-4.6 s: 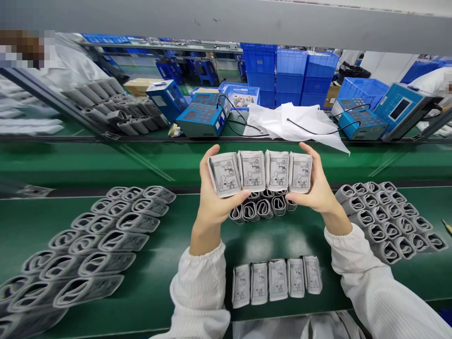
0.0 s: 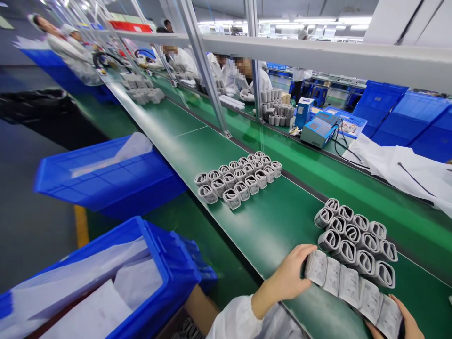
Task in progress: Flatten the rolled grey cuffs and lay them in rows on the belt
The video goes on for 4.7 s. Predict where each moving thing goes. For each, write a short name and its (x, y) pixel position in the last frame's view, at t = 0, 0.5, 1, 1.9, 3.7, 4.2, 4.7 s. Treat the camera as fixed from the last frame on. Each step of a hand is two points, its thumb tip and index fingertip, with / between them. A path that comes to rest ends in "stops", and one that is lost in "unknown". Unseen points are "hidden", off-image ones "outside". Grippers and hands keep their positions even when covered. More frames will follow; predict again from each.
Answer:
row of grey printed cuffs: (359, 292) (358, 290) (356, 291) (358, 299) outside outside outside
single rolled grey cuff: (316, 267) (316, 266) (316, 264) (317, 274) (430, 207) (424, 208) (428, 210)
left hand: (306, 283)/(317, 248) (308, 282)/(317, 247) (306, 278)/(314, 246) (314, 286)/(317, 249) (386, 207)/(375, 164) (389, 209)/(379, 163) (388, 213)/(381, 170)

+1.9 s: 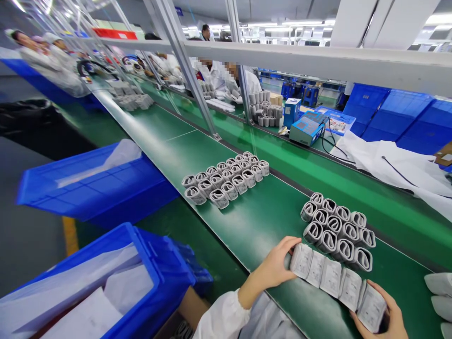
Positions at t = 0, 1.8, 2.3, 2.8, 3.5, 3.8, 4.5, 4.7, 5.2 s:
row of grey printed cuffs: (340, 282) (431, 208) (427, 208) (431, 212) (364, 293) (373, 284) (372, 285) (369, 290) (357, 288)
single rolled grey cuff: (301, 261) (365, 183) (363, 185) (362, 186) (292, 260) (201, 212) (213, 198) (215, 198) (212, 207)
left hand: (300, 273)/(303, 239) (350, 191)/(343, 153) (350, 192)/(345, 152) (349, 196)/(346, 158) (297, 273)/(296, 249) (218, 215)/(205, 203) (226, 196)/(216, 189) (223, 197)/(210, 187) (316, 309)/(321, 260)

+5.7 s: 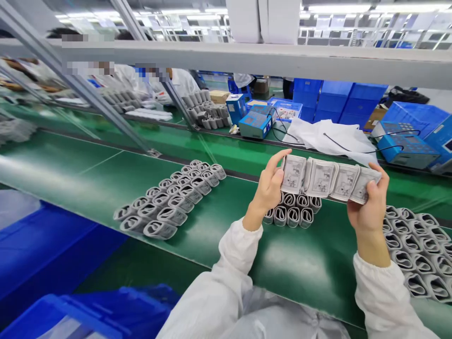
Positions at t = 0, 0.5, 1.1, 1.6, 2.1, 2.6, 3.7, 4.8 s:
row of grey printed cuffs: (332, 180) (337, 177) (337, 177) (339, 177) (339, 177) (339, 177) (342, 178) (333, 187)
left hand: (281, 168)/(288, 152) (300, 180)/(295, 159) (315, 200)/(295, 153) (312, 197)/(293, 152) (311, 195)/(293, 152) (311, 195)/(292, 152) (308, 202)/(291, 152) (300, 202)/(286, 164)
right hand: (365, 178)/(368, 165) (367, 182)/(370, 170) (367, 183)/(370, 170) (368, 184)/(368, 169) (370, 186)/(367, 169) (373, 187)/(368, 169) (337, 202)/(367, 165) (346, 209)/(357, 181)

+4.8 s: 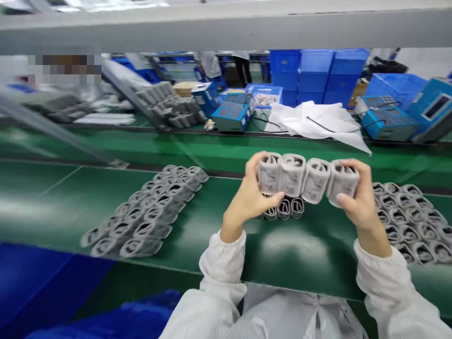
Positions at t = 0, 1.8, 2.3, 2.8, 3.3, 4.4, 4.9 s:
row of four grey cuffs: (278, 210) (223, 210) (218, 216) stops
row of grey printed cuffs: (306, 178) (226, 223) (210, 232) stops
large bunch of rolled grey cuffs: (410, 221) (410, 221) (402, 222) (334, 225) (304, 220) (302, 220) (309, 221)
left hand: (282, 195)/(261, 156) (227, 211)/(224, 190) (302, 256)/(313, 240) (315, 217)/(308, 196) (286, 221)/(289, 212) (287, 239)/(276, 222) (326, 199)/(319, 185)
right hand: (329, 196)/(338, 164) (246, 207)/(249, 187) (404, 199)/(416, 193) (341, 265)/(343, 227) (325, 206)/(321, 197) (316, 205)/(318, 200) (296, 275)/(292, 242)

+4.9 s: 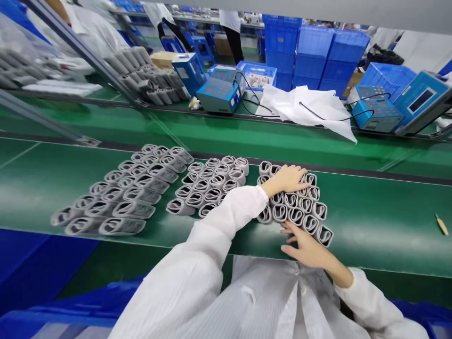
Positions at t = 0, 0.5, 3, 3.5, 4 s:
large bunch of rolled grey cuffs: (293, 200) (287, 196) (284, 190) (285, 186) (292, 190)
left hand: (312, 183)/(307, 171) (284, 227)/(286, 201) (285, 238)/(290, 204) (289, 234)/(294, 203) (286, 212)/(281, 185)
right hand: (279, 249)/(278, 221) (305, 199)/(314, 183) unknown

